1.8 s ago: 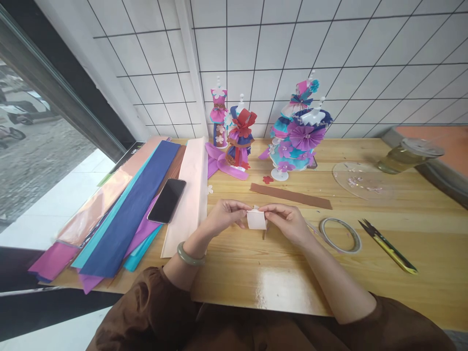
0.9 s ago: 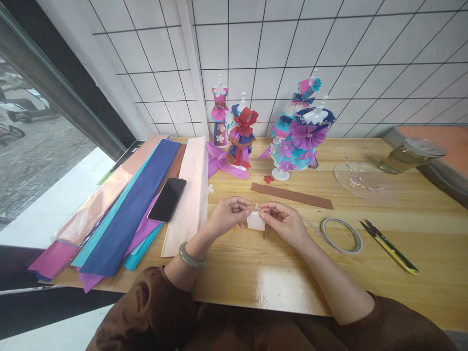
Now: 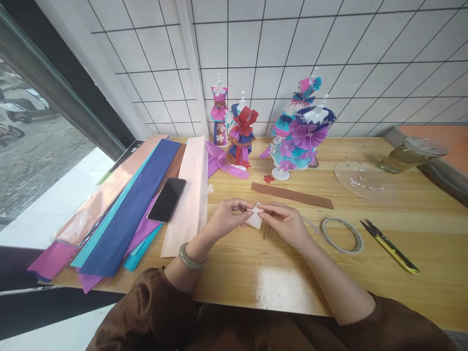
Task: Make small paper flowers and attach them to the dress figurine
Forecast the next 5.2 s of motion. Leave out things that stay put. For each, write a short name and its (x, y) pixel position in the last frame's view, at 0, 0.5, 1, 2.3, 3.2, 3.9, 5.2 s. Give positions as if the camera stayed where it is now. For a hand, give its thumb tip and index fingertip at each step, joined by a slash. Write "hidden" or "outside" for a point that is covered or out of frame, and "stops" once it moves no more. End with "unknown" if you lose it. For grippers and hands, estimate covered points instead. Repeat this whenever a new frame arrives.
small pale pink crepe paper strip: (254, 218) (255, 217) (256, 218) (254, 218) (256, 217) (257, 221) (257, 230)

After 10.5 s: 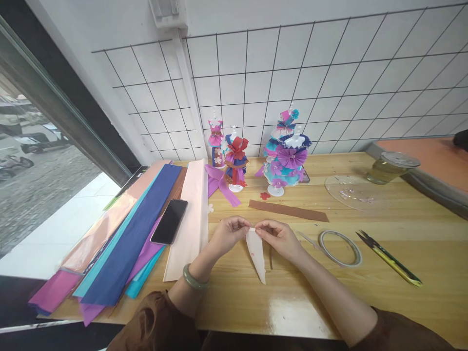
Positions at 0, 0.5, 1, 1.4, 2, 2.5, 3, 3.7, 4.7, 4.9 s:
small pale pink crepe paper strip: (255, 251) (257, 249) (254, 249) (254, 248) (254, 251) (255, 252) (253, 250) (256, 236) (266, 245) (287, 249)
left hand: (251, 229)/(252, 228) (252, 231)/(252, 229) (252, 230)/(252, 227) (250, 228)/(251, 228) (253, 231)/(252, 231) (252, 231)/(253, 232) (251, 231)/(251, 229) (257, 237)/(256, 238) (263, 227)/(261, 226) (280, 227)/(280, 227)
right hand: (257, 231)/(255, 230) (258, 232)/(254, 228) (258, 231)/(254, 227) (260, 228)/(255, 228) (258, 231)/(254, 233) (257, 231)/(254, 232) (256, 233)/(252, 225) (267, 218)/(264, 220) (271, 226)/(266, 228) (290, 225)/(282, 227)

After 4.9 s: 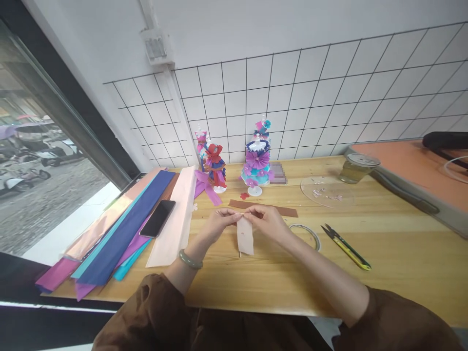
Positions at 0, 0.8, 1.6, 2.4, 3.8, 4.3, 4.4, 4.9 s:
small pale pink crepe paper strip: (245, 235) (254, 239) (257, 241) (260, 246) (262, 245) (258, 244) (257, 244) (253, 243)
left hand: (240, 217)/(242, 218) (253, 222)/(250, 219) (251, 223)/(252, 221) (252, 224)/(252, 223) (255, 226)/(254, 224) (253, 225)/(253, 223) stops
right hand: (246, 214)/(243, 217) (258, 220)/(254, 220) (261, 222)/(256, 221) (259, 225)/(256, 227) (258, 224)/(257, 221) (258, 224)/(257, 222) stops

